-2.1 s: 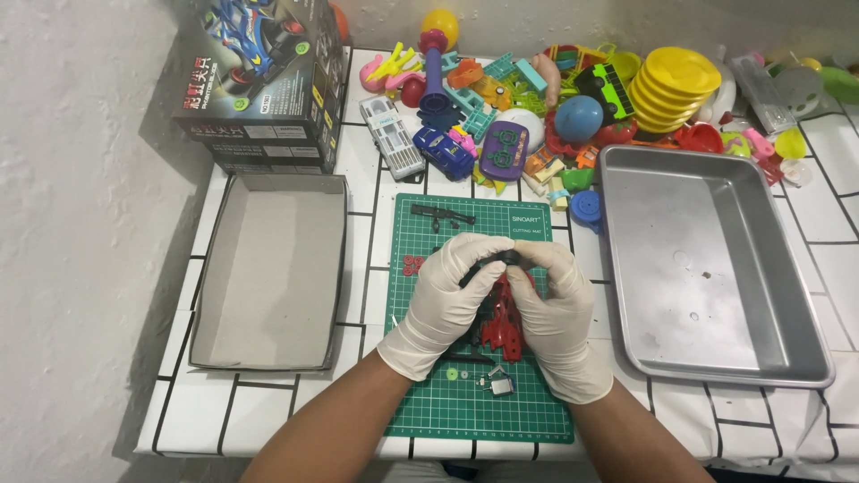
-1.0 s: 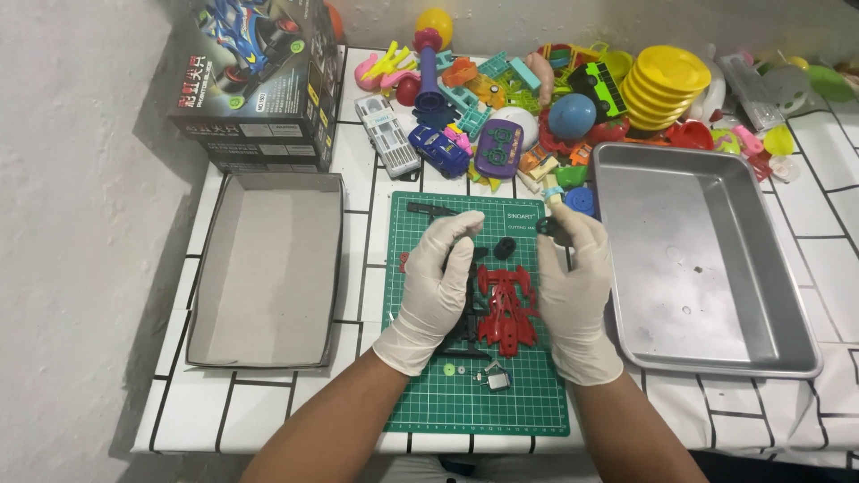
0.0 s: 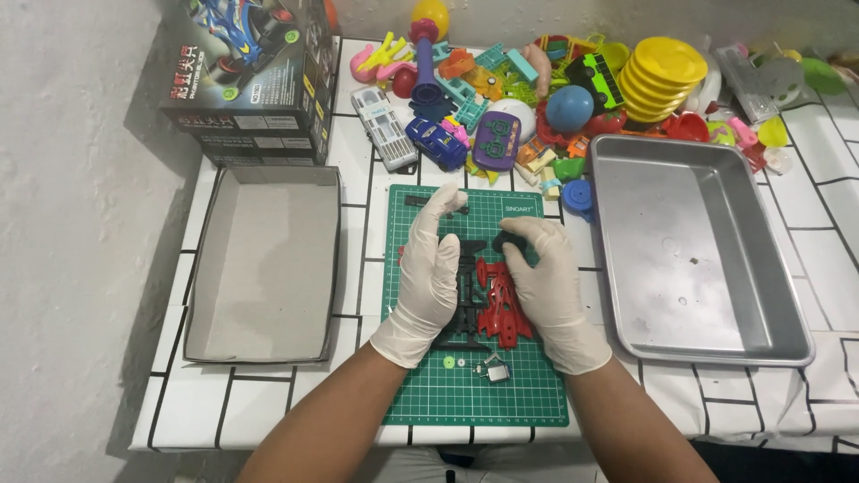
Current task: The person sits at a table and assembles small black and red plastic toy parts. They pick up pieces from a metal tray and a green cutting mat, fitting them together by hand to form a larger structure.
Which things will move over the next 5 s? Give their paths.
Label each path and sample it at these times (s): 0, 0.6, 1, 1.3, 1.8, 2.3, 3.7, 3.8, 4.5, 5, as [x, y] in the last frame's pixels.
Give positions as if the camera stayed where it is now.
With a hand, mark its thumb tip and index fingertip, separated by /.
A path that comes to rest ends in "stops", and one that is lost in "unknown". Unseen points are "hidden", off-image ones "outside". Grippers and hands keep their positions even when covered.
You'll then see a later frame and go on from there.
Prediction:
left hand: [448, 236]/[454, 189] [441, 236]/[451, 189] [439, 233]/[453, 189] [432, 229]/[449, 189] [446, 225]/[467, 185] [416, 229]/[452, 173] outside/[450, 338] outside/[398, 379] outside/[217, 415] [489, 467]/[491, 440]
right hand: [509, 246]/[502, 219] [523, 251]/[517, 225] [523, 248]/[514, 226] [522, 251]/[514, 227] [492, 264]/[497, 261] [424, 424]/[429, 422] outside outside outside/[406, 470] [615, 439]/[558, 292]

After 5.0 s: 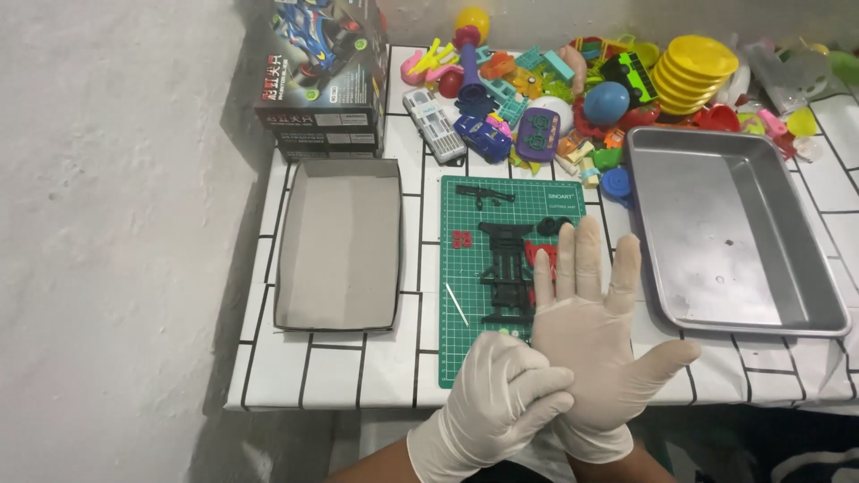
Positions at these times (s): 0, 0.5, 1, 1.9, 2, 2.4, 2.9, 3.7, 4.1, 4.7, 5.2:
left hand: [568, 393]/[566, 375] [612, 415]/[607, 414] [471, 308]/[464, 336] [452, 290]/[467, 313] [453, 282]/[468, 301] [446, 276]/[458, 277] [462, 262]/[473, 261] [520, 331]/[515, 322] [526, 331]/[516, 326] [522, 321]/[518, 320] [518, 246]/[507, 246]
right hand: [690, 346]/[631, 239] [693, 333]/[662, 260] [631, 332]/[635, 364] [630, 321]/[637, 357] [637, 320]/[632, 355] [622, 315]/[607, 337] [594, 295]/[578, 292] [539, 347]/[538, 333] [535, 340]/[534, 324] [539, 342]/[538, 318] [524, 258]/[528, 248]

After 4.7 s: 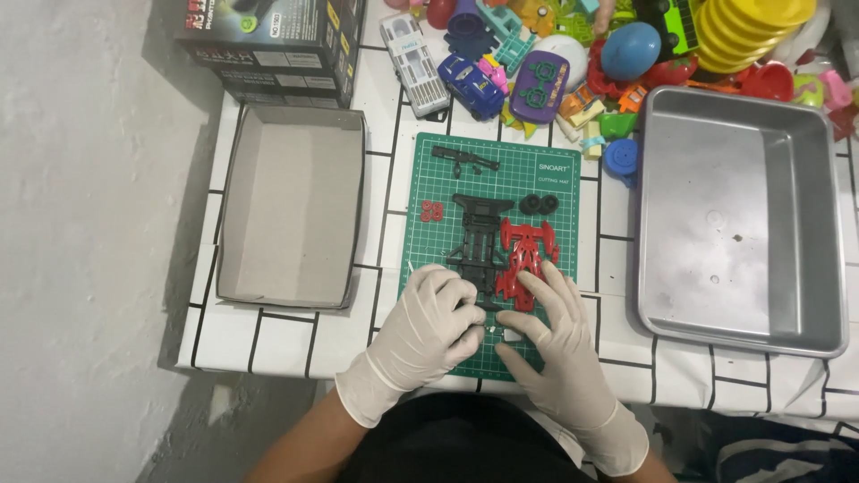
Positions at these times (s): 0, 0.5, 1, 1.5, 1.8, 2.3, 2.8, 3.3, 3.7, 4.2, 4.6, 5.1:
left hand: [480, 322]/[477, 320] [487, 239]/[475, 239] [480, 231]/[468, 230] [473, 244]/[471, 210] [472, 245]/[470, 213] [472, 245]/[469, 219] [473, 245]/[470, 222] [474, 246]/[471, 220] [474, 246]/[471, 222] [473, 234]/[472, 213] [478, 187]/[471, 177] [480, 176]/[474, 170]
right hand: [498, 342]/[499, 319] [496, 249]/[501, 240] [488, 235]/[494, 235] [495, 225]/[499, 228] [489, 228]/[494, 231] [486, 229]/[492, 230] [493, 236]/[494, 233] [491, 231]/[492, 229] [491, 231]/[492, 231] [513, 224]/[505, 218] [542, 204]/[538, 197] [550, 209]/[539, 200]

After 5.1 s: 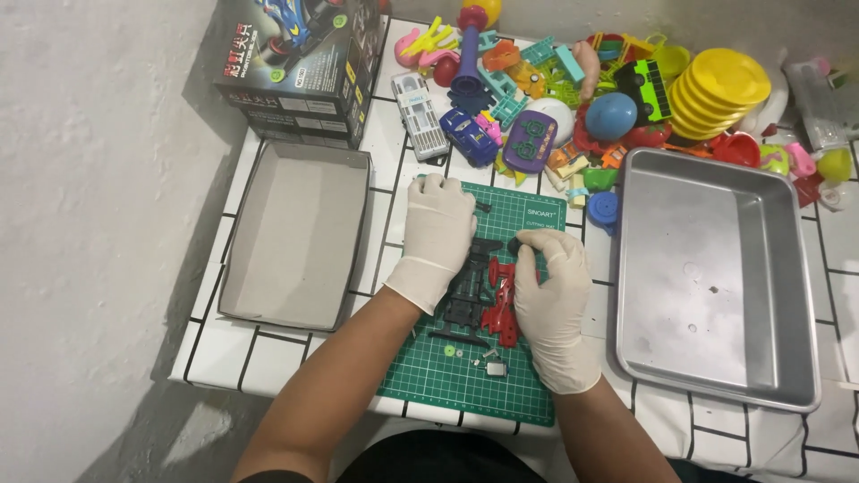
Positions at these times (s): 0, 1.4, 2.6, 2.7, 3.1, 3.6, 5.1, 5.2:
left hand: [470, 215]/[465, 210] [497, 262]/[501, 260] [465, 258]/[466, 215] [464, 264]/[467, 218] [460, 269]/[469, 222] [461, 271]/[475, 223] stops
right hand: [529, 248]/[518, 239] [495, 262]/[491, 264] [484, 260]/[484, 258] stops

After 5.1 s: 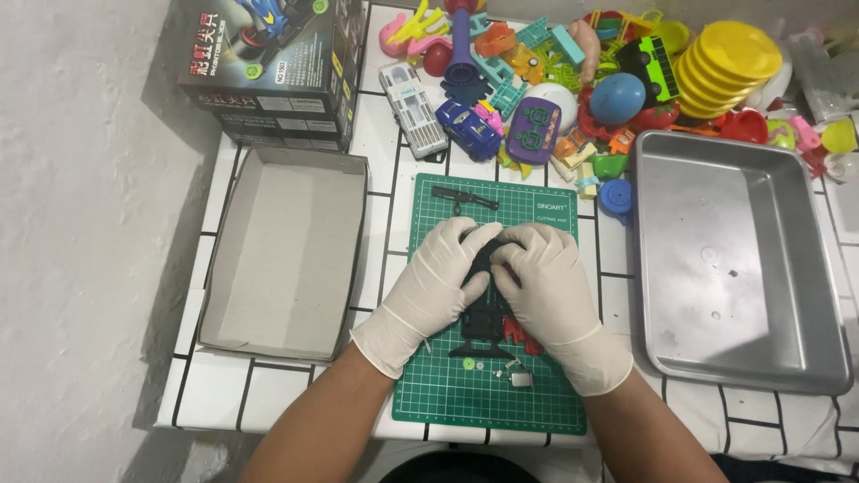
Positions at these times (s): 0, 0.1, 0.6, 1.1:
left hand: [485, 273]/[498, 224] [484, 272]/[497, 224] [484, 271]/[497, 226] [467, 253]/[484, 222]

